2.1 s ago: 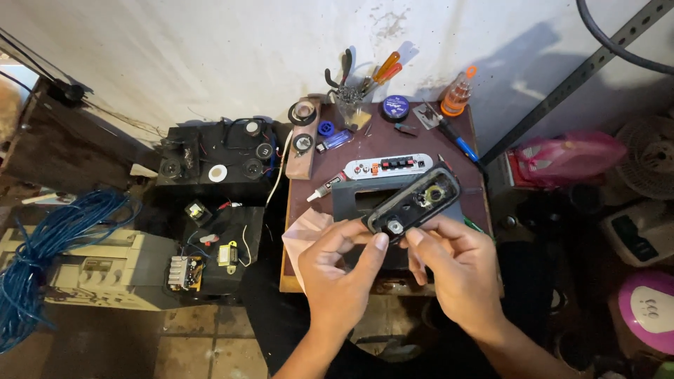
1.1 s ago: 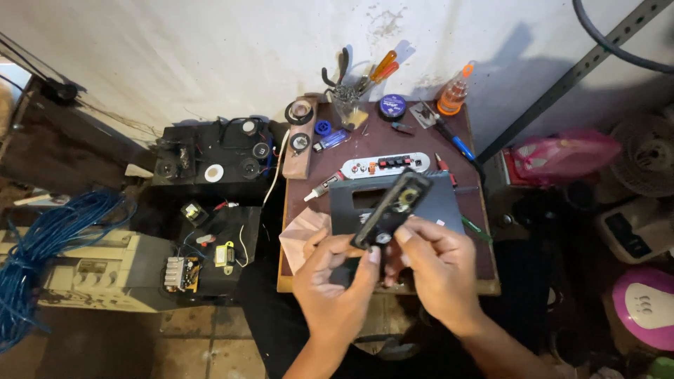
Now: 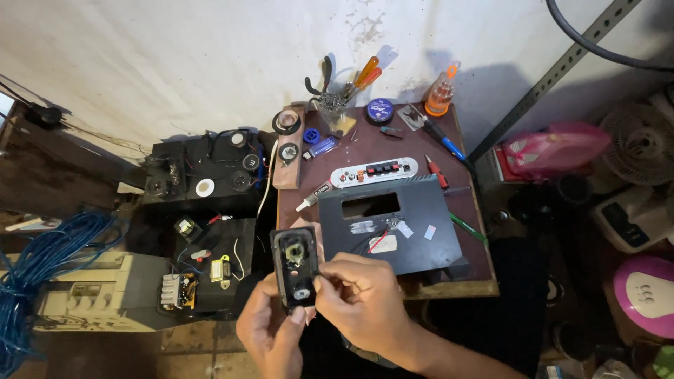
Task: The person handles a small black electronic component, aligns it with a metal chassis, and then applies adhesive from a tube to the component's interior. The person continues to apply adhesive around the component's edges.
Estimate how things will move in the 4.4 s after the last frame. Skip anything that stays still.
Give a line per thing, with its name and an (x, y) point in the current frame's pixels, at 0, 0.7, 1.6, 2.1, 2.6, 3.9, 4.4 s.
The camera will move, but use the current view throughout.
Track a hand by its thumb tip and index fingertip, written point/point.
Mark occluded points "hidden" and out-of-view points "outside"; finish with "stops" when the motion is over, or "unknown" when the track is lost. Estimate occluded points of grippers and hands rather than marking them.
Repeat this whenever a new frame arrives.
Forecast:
small black oblong speaker: (297, 268) (322, 257) (335, 259) (339, 260) (342, 258) (334, 278) (338, 275)
left hand: (302, 308)/(301, 298) (332, 261)/(331, 264) (345, 261)/(345, 254) (350, 258)/(344, 262) (352, 259)/(344, 246) (347, 278)/(333, 258) (350, 274)/(338, 269)
right hand: (318, 279)/(315, 295) (361, 264)/(352, 254) (375, 260)/(358, 249) (379, 255)/(362, 247) (383, 252)/(364, 245) (362, 280)/(362, 291) (367, 276)/(358, 275)

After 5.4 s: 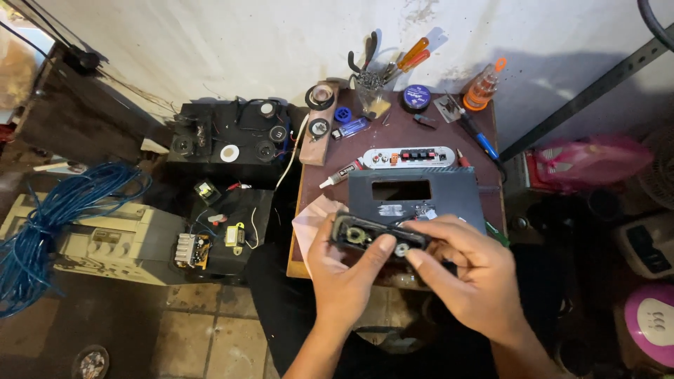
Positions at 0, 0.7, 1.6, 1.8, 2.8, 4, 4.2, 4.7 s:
small black oblong speaker: (378, 238) (427, 237) (439, 234) (438, 235) (459, 240) (482, 234) (484, 234) (493, 230)
left hand: (388, 236)/(365, 218) (401, 247)/(399, 229) (395, 249)/(385, 211) (404, 252)/(384, 210) (351, 208)/(360, 208) (357, 202)/(374, 207) (358, 204)/(366, 192) (392, 245)/(394, 228)
right hand: (412, 254)/(407, 226) (470, 237)/(466, 208) (484, 228)/(475, 202) (482, 231)/(473, 207) (497, 231)/(484, 222) (519, 223)/(508, 213) (520, 223)/(510, 213) (532, 221)/(521, 211)

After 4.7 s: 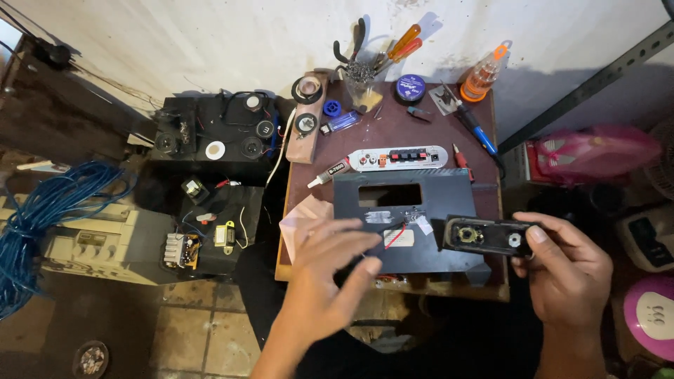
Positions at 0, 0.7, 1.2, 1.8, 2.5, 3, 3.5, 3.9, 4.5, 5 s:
small black oblong speaker: (489, 237) (484, 236) (445, 248) (441, 257) (436, 258) (449, 270) (457, 290) (462, 283) (462, 279) (457, 287)
left hand: (376, 263)/(381, 240) (363, 273)/(362, 284) (416, 252)/(417, 230) (408, 247)/(414, 237) (412, 262)/(416, 250) (409, 272)/(421, 267) (422, 290)/(436, 276) (424, 288)/(439, 275) (434, 288)/(435, 270) (433, 286)/(433, 273)
right hand: (532, 229)/(520, 217) (530, 228)/(517, 215) (484, 235)/(469, 222) (480, 257)/(466, 230) (482, 251)/(472, 231) (491, 256)/(478, 241) (492, 269)/(479, 254) (502, 274)/(486, 253) (499, 268)/(480, 250) (494, 260)/(475, 251)

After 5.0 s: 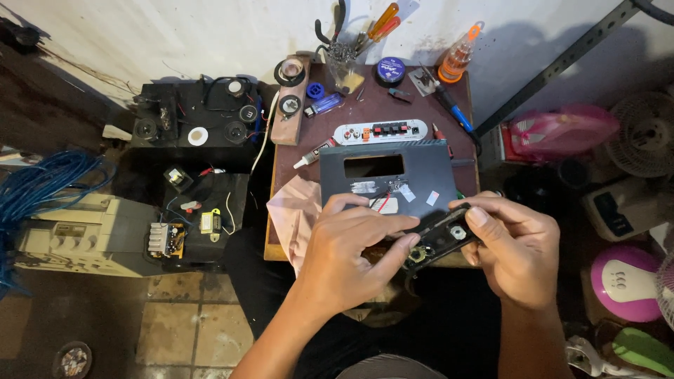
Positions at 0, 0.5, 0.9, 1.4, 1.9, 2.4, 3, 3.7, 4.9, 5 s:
small black oblong speaker: (438, 239) (440, 239) (431, 243) (429, 238) (428, 240) (430, 240) (427, 230) (438, 205) (432, 199) (433, 199)
left hand: (416, 237)/(415, 224) (416, 234)/(417, 223) (425, 230)/(426, 227) (420, 222)/(416, 226) (419, 223)/(414, 232) (420, 230)/(424, 226) (424, 228)/(428, 223) (406, 208)/(406, 194) (401, 204)/(398, 188) (402, 204)/(397, 186)
right hand: (471, 214)/(454, 209) (471, 219)/(457, 211) (452, 228)/(441, 213) (444, 223)/(438, 208) (440, 224)/(435, 211) (445, 222)/(438, 208) (452, 219)/(440, 207) (479, 205)/(469, 203) (475, 199)/(466, 195) (477, 197)/(466, 191)

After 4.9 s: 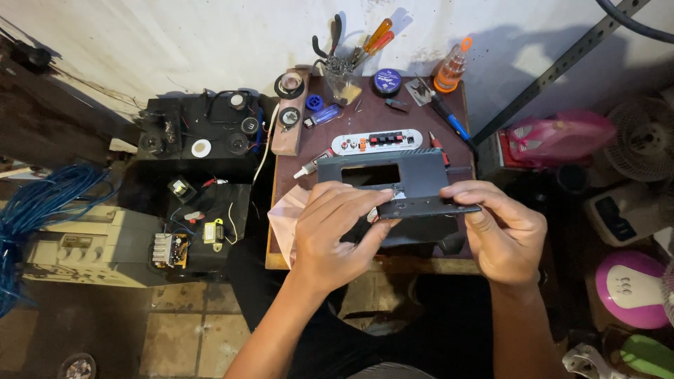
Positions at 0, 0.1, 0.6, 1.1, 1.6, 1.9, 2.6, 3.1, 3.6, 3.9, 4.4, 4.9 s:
small black oblong speaker: (425, 207) (426, 208) (432, 202) (431, 211) (430, 214) (429, 213) (427, 211) (424, 211) (426, 215) (429, 215) (431, 216) (425, 223)
left hand: (393, 213)/(390, 197) (395, 213)/(390, 195) (384, 212)/(383, 193) (373, 208)/(372, 181) (371, 209)/(370, 182) (371, 210)/(370, 181) (374, 215)/(371, 184) (375, 215)/(377, 187) (376, 214)/(377, 186) (377, 217)/(378, 187) (379, 218)/(378, 188) (375, 226)/(381, 208)
right hand: (468, 207)/(459, 202) (469, 205)/(460, 199) (473, 198)/(466, 184) (473, 212)/(469, 200) (474, 218)/(468, 208) (475, 220)/(467, 211) (468, 215)/(466, 193) (467, 213)/(470, 192) (469, 223)/(473, 202) (470, 222)/(472, 202) (473, 224)/(469, 204) (469, 222)/(463, 209)

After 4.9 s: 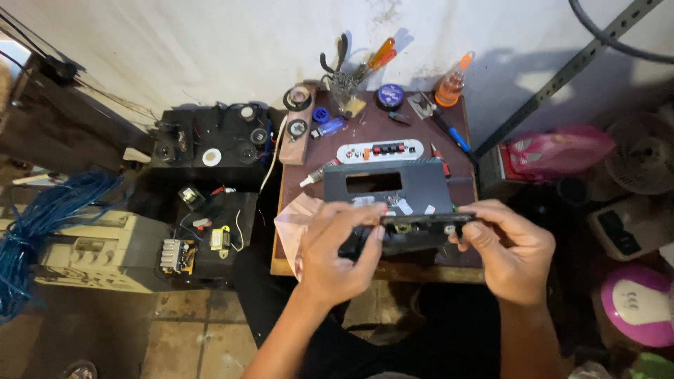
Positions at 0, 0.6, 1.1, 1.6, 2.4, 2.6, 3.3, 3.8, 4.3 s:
small black oblong speaker: (425, 224) (416, 237) (414, 230) (416, 237) (413, 225) stops
left hand: (378, 226)/(383, 208) (366, 229)/(370, 219) (399, 250)/(394, 228) (409, 251)/(407, 232) (395, 250)/(391, 222) (337, 226)/(342, 202) (322, 194)/(327, 192) (332, 198)/(334, 190) (334, 201)/(333, 194)
right hand: (467, 225)/(462, 213) (448, 234)/(440, 221) (447, 230)/(442, 216) (443, 234)/(438, 227) (449, 222)/(447, 202) (451, 211)/(445, 199) (427, 142)/(419, 136) (464, 167)/(463, 164) (449, 188)/(452, 175)

